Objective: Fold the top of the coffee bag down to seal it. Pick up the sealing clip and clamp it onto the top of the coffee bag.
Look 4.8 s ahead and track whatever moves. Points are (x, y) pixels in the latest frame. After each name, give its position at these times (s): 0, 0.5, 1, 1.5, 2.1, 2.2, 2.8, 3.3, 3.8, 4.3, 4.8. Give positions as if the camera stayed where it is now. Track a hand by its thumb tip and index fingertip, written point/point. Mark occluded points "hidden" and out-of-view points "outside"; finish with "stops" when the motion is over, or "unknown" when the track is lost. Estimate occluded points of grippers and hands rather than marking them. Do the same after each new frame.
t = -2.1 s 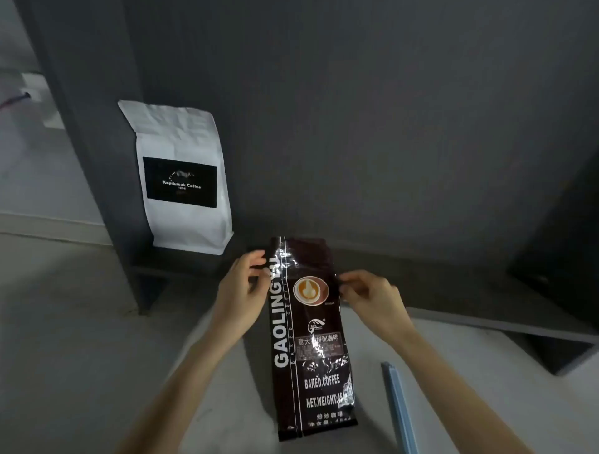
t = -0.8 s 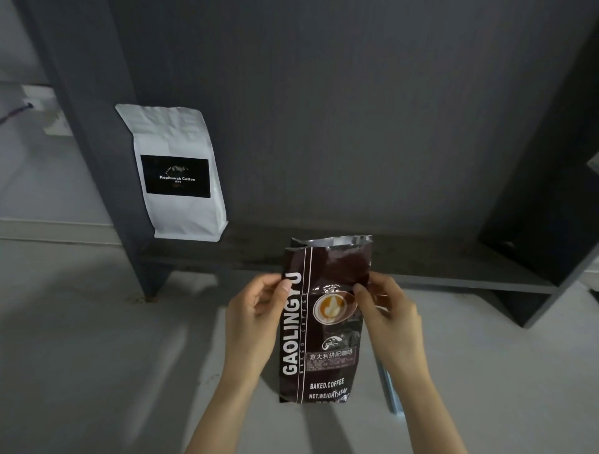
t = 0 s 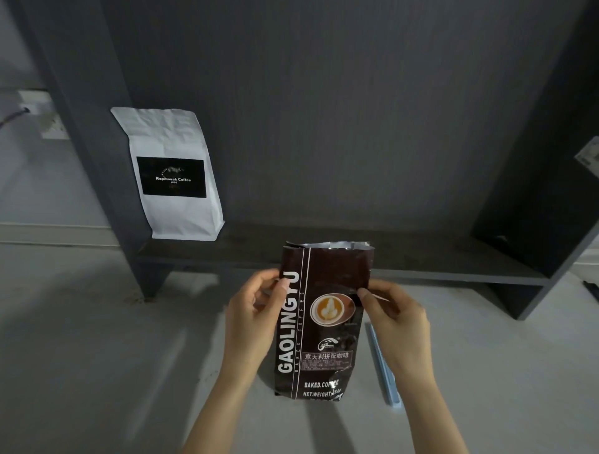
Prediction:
dark brown coffee bag: (322, 326) (322, 328) (321, 332) (317, 340) (317, 341) (317, 342) stops
light blue sealing clip: (383, 363) (383, 363) (383, 363) (383, 363) (383, 363) (383, 363) (383, 363) (383, 363) (382, 361) (379, 358) (383, 316)
left hand: (288, 279)/(292, 276) (291, 281)/(291, 275) (282, 293)/(289, 285) (275, 282)/(292, 288) (288, 312)/(290, 280) (288, 311)/(291, 286) (292, 319)/(293, 299) (294, 317)/(296, 294) (295, 314)/(297, 303) (296, 313)/(297, 302) (299, 318)/(299, 300)
right hand: (362, 289)/(363, 286) (363, 292)/(364, 290) (363, 294)/(359, 290) (376, 283)/(353, 286) (347, 320)/(354, 280) (344, 322)/(347, 292) (344, 326)/(347, 330) (345, 327)/(341, 323) (381, 365)/(386, 346) (394, 384)/(388, 357) (395, 339)/(388, 318)

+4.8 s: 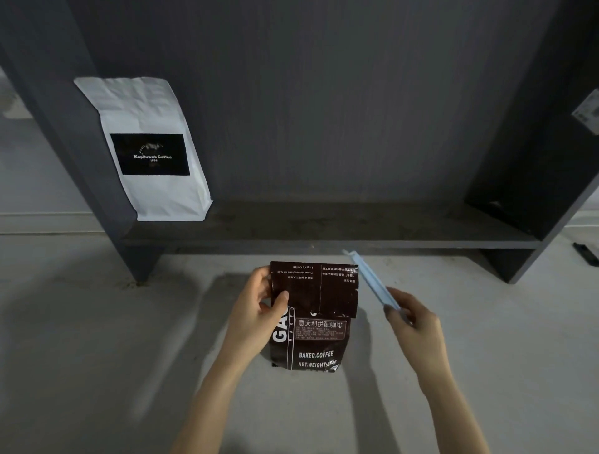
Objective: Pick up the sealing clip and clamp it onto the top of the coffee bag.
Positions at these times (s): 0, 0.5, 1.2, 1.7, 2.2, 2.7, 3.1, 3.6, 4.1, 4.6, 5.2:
light blue sealing clip: (376, 286) (350, 271) (349, 291) (342, 294) (341, 285) (366, 261) (333, 275) (309, 285) (306, 287) (305, 288) (310, 290)
left hand: (291, 292)/(290, 274) (303, 269)/(301, 268) (299, 249)/(320, 265) (296, 246)/(321, 266) (286, 241)/(310, 257) (291, 281)/(294, 266) (289, 297)/(293, 283) (289, 296)/(291, 285) (290, 298)/(291, 287) (282, 291)/(285, 269) (283, 286)/(286, 263)
right hand: (389, 307)/(382, 287) (374, 292)/(358, 279) (353, 306)/(346, 276) (341, 310)/(337, 286) (377, 302)/(370, 298) (402, 280)/(391, 273) (373, 285)/(366, 267) (353, 282)/(348, 266) (352, 284)/(348, 273) stops

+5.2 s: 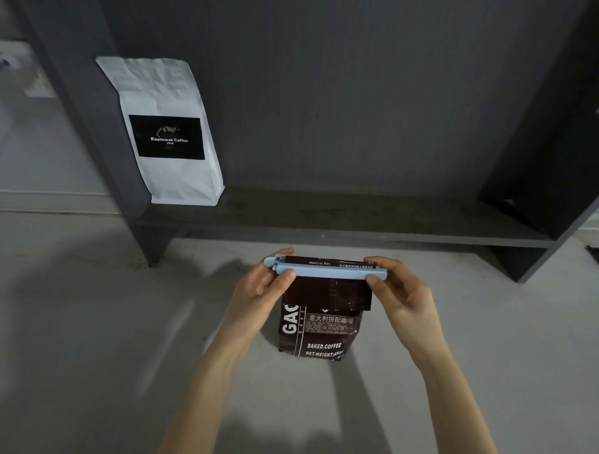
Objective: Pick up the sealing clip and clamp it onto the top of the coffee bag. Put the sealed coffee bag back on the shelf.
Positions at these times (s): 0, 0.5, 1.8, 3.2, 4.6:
dark brown coffee bag: (323, 309) (323, 309) (324, 311) (316, 297) (259, 146)
light blue sealing clip: (327, 271) (327, 271) (326, 273) (315, 247) (255, 92)
left hand: (295, 271)/(299, 248) (293, 271)/(299, 257) (289, 273)/(295, 265) (304, 323)/(299, 297) (236, 158)/(235, 142)
right hand: (366, 275)/(363, 263) (367, 274)/(362, 261) (369, 274)/(366, 265) (348, 313)/(344, 292) (288, 153)/(286, 140)

